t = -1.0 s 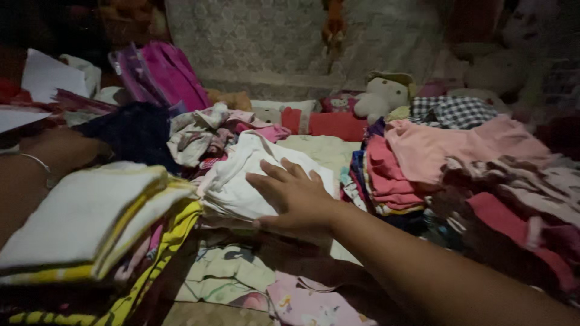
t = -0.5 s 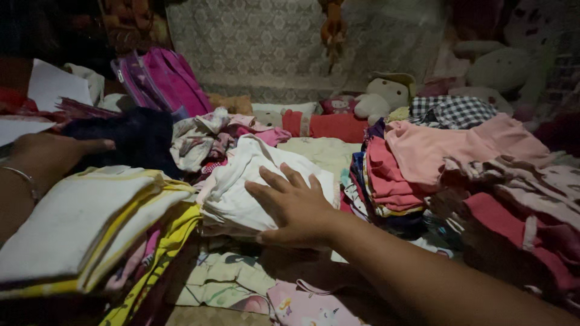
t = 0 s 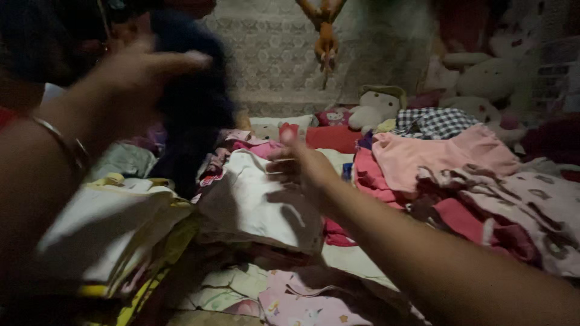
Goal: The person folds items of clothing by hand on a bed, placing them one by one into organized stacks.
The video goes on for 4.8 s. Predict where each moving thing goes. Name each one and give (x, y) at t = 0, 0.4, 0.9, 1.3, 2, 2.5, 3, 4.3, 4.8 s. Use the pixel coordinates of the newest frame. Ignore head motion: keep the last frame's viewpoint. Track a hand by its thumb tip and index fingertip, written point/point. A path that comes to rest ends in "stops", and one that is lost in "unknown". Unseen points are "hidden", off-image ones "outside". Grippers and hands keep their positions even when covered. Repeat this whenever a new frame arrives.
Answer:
navy fleece garment with white marks: (190, 95) (302, 237) (329, 209) (414, 276) outside outside outside outside outside
left hand: (203, 73)/(207, 73) (243, 158)/(260, 198) (218, 97)/(245, 102) (404, 147)/(415, 160) (528, 257)/(437, 231) (330, 208)/(307, 195) outside/(476, 317) outside/(380, 312) outside
right hand: (277, 159)/(266, 167) (289, 158)/(269, 157) (404, 163)/(374, 189) (466, 193)/(410, 188) (557, 239)/(457, 212) outside outside outside outside

